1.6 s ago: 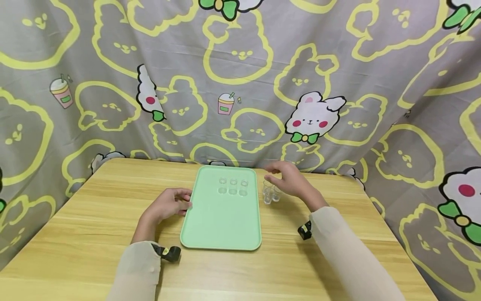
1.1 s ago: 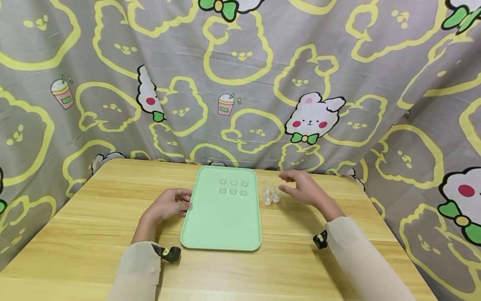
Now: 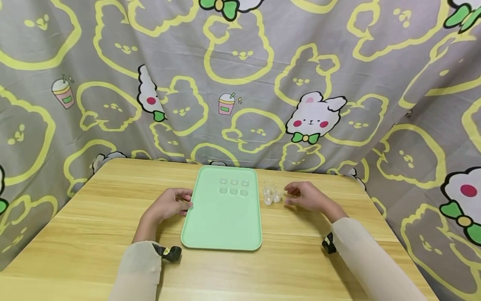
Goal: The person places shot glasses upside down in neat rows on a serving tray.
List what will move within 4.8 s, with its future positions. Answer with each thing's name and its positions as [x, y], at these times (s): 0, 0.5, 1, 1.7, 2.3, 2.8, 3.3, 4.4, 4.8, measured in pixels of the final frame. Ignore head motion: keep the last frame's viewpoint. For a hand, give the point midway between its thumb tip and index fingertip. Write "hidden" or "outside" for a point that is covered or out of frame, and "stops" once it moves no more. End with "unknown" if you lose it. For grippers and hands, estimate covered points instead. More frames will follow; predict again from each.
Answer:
clear shot glass: [277, 195] [277, 195] [278, 193] [279, 193] [288, 185] [291, 176] [281, 174] [255, 183] [250, 186]
right hand: [286, 197] [283, 200] [279, 201] [278, 200] [288, 192] [291, 182] [282, 181] [258, 184] [252, 186]

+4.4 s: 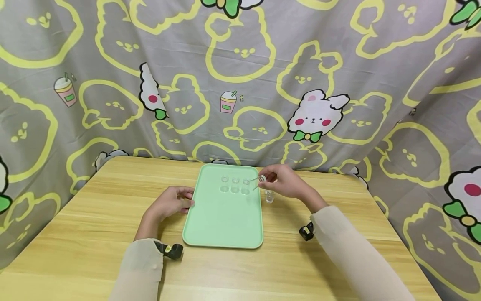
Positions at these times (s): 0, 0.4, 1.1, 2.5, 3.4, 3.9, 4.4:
clear shot glass: [256, 181] [252, 185] [242, 189] [224, 191] stops
right hand: [259, 183] [254, 184] [243, 187] [221, 188] stops

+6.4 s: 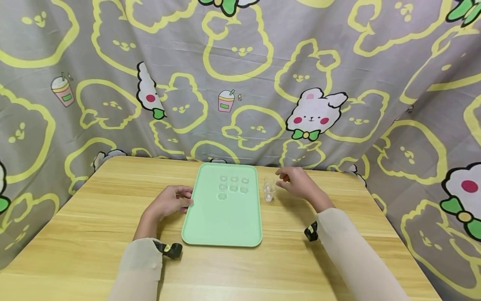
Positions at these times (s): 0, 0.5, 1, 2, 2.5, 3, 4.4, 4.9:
clear shot glass: [268, 186] [268, 186] [268, 187] [268, 186] [273, 179] [279, 171] [258, 173] [244, 173]
right hand: [277, 180] [275, 187] [271, 190] [270, 187] [274, 181] [280, 175] [261, 176] [247, 175]

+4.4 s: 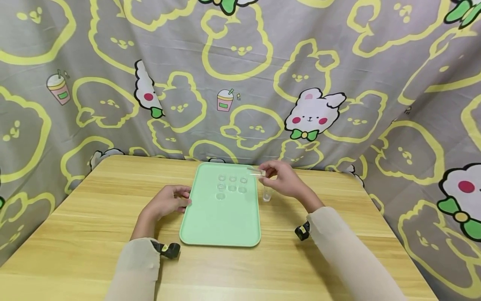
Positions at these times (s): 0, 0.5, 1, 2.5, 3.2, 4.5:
clear shot glass: [257, 173] [243, 173] [237, 178] [232, 192] stops
right hand: [260, 175] [246, 175] [240, 177] [231, 188] stops

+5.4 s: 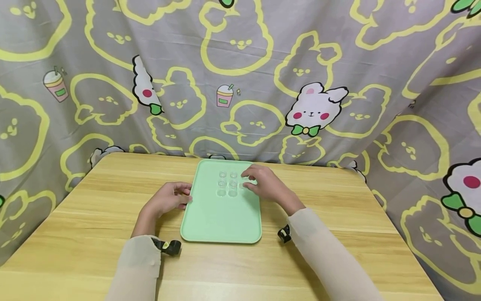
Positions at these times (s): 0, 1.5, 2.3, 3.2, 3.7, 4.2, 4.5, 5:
clear shot glass: hidden [269, 190] [269, 190] [269, 189] [274, 184] [271, 180] [267, 179] [260, 183]
right hand: [242, 182] [269, 186] [269, 196] [269, 198] [273, 191] [272, 185] [269, 184] [263, 186]

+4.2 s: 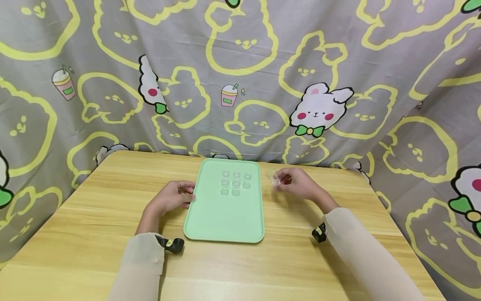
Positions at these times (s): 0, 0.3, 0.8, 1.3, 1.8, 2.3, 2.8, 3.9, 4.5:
clear shot glass: [274, 180] [271, 179] [263, 183] [257, 185] [251, 186] [250, 188] stops
right hand: [276, 185] [273, 184] [266, 186] [258, 184] [254, 183] [249, 184] [247, 186] stops

